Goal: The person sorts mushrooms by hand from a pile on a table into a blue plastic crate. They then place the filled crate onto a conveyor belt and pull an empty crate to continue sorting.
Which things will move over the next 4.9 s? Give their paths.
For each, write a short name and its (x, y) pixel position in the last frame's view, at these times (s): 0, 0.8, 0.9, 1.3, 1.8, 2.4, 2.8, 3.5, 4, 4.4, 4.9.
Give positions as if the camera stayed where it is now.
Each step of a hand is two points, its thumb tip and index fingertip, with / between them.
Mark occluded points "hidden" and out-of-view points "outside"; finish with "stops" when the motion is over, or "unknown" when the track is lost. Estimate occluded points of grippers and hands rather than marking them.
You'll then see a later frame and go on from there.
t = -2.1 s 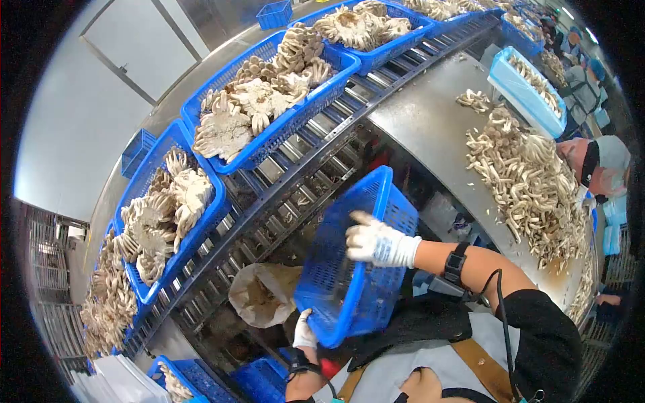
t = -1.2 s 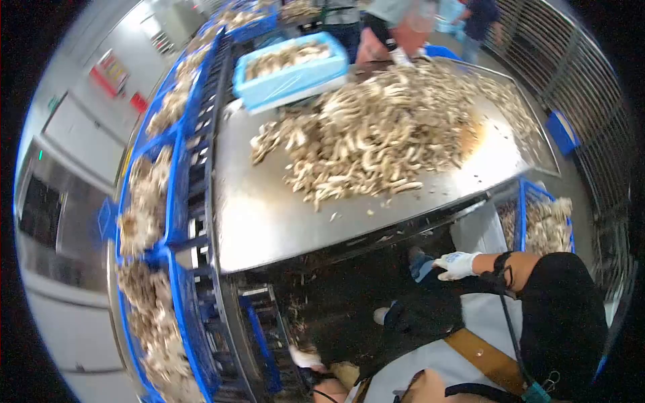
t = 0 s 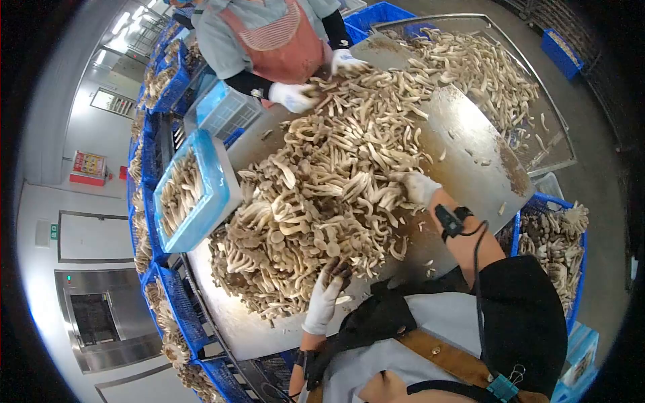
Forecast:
small bunch of mushrooms: hidden (340, 242) (336, 248) (317, 259) (302, 286) (289, 300) (259, 315) (170, 204) (180, 203) stops
left hand: (339, 276)/(337, 258) (336, 274)/(330, 250) (333, 276)/(326, 251) (300, 282)/(309, 266) (281, 295)/(297, 279) (270, 311)/(281, 292) (240, 320)/(252, 317) (194, 307)/(207, 294) (197, 308)/(210, 294) (230, 307)/(242, 299) (230, 268)/(221, 252)
right hand: (395, 187)/(388, 182) (351, 275)/(351, 249) (350, 282)/(349, 260) (366, 262)/(353, 242) (342, 301)/(331, 288) (311, 310)/(306, 292) (277, 301)/(278, 276) (167, 229)/(165, 212) (206, 258)/(200, 245) (298, 294)/(300, 279) (296, 315)/(294, 300)

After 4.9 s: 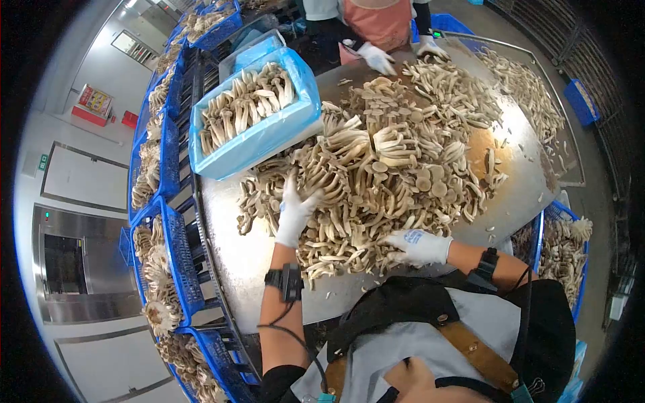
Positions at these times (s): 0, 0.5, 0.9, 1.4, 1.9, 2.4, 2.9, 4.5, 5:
large handful of mushrooms: hidden hidden hidden (480, 163) (479, 187) (469, 190) (474, 187) (462, 189) (461, 170)
left hand: (318, 189)/(299, 171) (311, 205)/(283, 189) (343, 214)/(318, 199) (487, 173)/(475, 160) (484, 184)/(484, 183) (479, 199)/(474, 196) (484, 192)/(477, 196) (471, 189)/(461, 181) (464, 171)/(465, 170)
right hand: (390, 258)/(383, 243) (469, 182)/(463, 179) (466, 164)/(462, 147) (483, 172)/(473, 163) (485, 185)/(481, 179) (482, 190)/(479, 179) (464, 161)/(467, 150) (477, 145)/(476, 142) (480, 161)/(475, 152)

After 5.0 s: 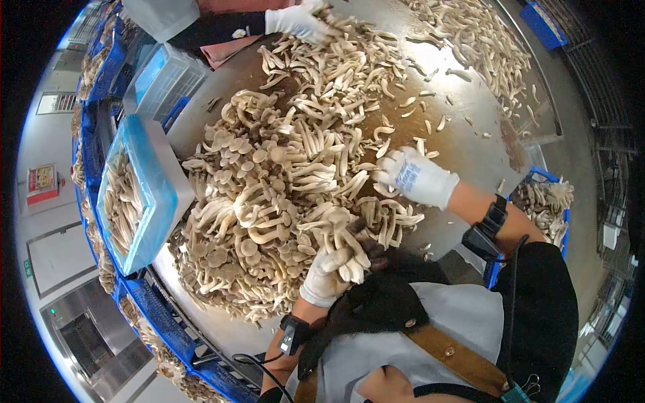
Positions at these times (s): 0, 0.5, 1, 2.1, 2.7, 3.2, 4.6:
large handful of mushrooms: (342, 245) (336, 270) (337, 248) (247, 331) (172, 310) (118, 234) (121, 236)
left hand: (343, 252)/(352, 237) (340, 278)/(343, 269) (323, 241)/(334, 244) (227, 338)/(230, 323) (163, 335)/(166, 319) (106, 301)/(103, 286) (103, 262)/(95, 255)
right hand: (391, 189)/(381, 177) (305, 112)/(308, 99) (357, 237)/(346, 214) (245, 359)/(236, 333) (185, 339)/(163, 316) (119, 263)/(112, 246) (131, 273)/(121, 256)

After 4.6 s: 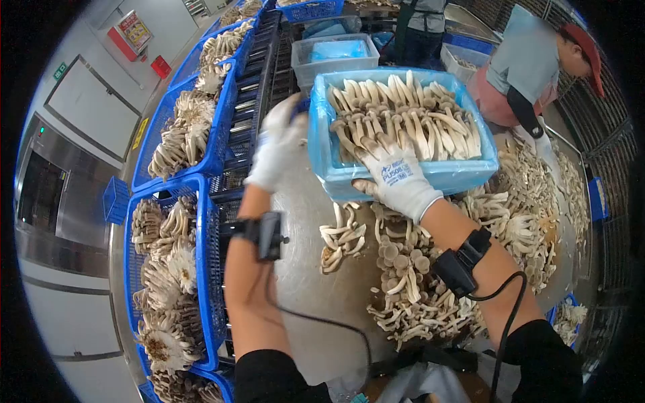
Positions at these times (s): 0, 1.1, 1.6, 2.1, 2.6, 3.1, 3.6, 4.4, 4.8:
curved white mushroom: hidden (333, 237) (350, 261) (387, 143) hidden hidden hidden hidden hidden
long pale mushroom: hidden hidden hidden hidden hidden hidden hidden (428, 333) (486, 213)
brown mushroom scrap: hidden hidden hidden hidden hidden hidden hidden (392, 331) (329, 272)
left hand: (305, 124)/(296, 103) (324, 258)/(326, 250) (362, 276)/(345, 259) (415, 155)/(395, 147) (357, 252)/(352, 240) (363, 241)/(355, 226) (344, 235)/(343, 229) (402, 334)/(400, 330) (337, 277)/(326, 268)
right hand: (359, 185)/(362, 152) (476, 294)/(482, 269) (446, 332)/(445, 306) (487, 328)/(492, 304) (463, 333)/(465, 310) (422, 339)/(416, 318) (452, 321)/(451, 298) (430, 338)/(429, 323) (483, 227)/(488, 195)

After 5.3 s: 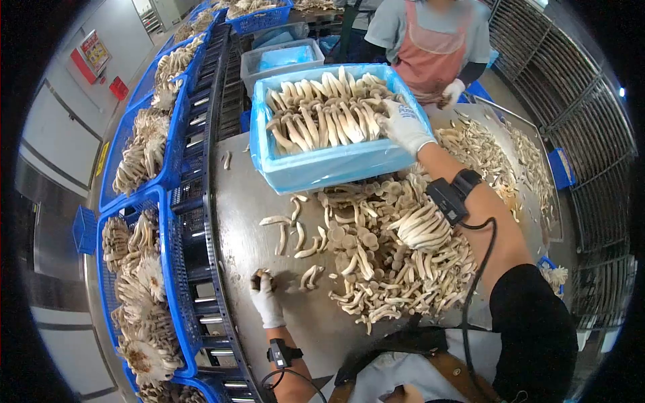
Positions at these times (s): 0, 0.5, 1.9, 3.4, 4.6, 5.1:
long pale mushroom: (380, 109) (360, 95) hidden hidden hidden hidden
brown mushroom scrap: (263, 275) (256, 323) (269, 362) hidden hidden hidden
left hand: (265, 274)/(264, 271) (254, 319)/(255, 319) (270, 364)/(269, 358) (441, 283)/(433, 282) (439, 287)/(432, 282) (438, 320)/(433, 316)
right hand: (375, 118)/(378, 102) (355, 107)/(366, 97) (375, 121)/(373, 108) (499, 300)/(490, 293) (489, 280)/(482, 274) (471, 278)/(467, 268)

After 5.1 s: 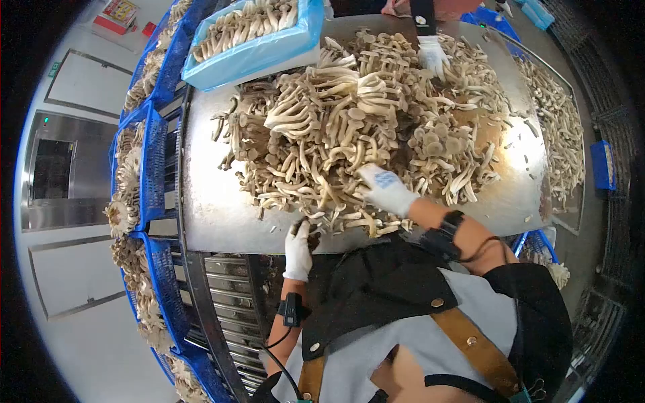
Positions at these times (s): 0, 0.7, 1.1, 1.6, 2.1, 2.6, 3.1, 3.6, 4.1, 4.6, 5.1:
bunch of long-stemmed mushrooms: hidden (398, 196) (398, 196) (392, 193) (391, 199) (375, 209) (383, 208) (388, 205) (388, 210) (375, 215) (375, 213)
small pale mushroom: hidden hidden hidden hidden hidden hidden (457, 179) (496, 208) hidden hidden hidden
small brownish mushroom: hidden hidden hidden hidden hidden hidden hidden hidden hidden (434, 161) (511, 229)
left hand: (306, 221)/(308, 216) (375, 227)/(361, 224) (377, 205)/(367, 199) (398, 210)/(390, 201) (399, 221)/(403, 206) (393, 229)/(394, 217) (395, 215)/(395, 208) (398, 207)/(399, 202) (397, 212)/(398, 209) (381, 212)/(388, 211) (380, 207)/(387, 210)
right hand: (364, 188)/(363, 176) (524, 260)/(530, 251) (467, 234)/(471, 220) (444, 216)/(440, 201) (456, 193)/(457, 183) (452, 181)/(450, 172) (449, 190)/(448, 177) (505, 215)/(504, 212) (446, 193)/(442, 184) (431, 180)/(428, 175) (513, 238)/(516, 231)

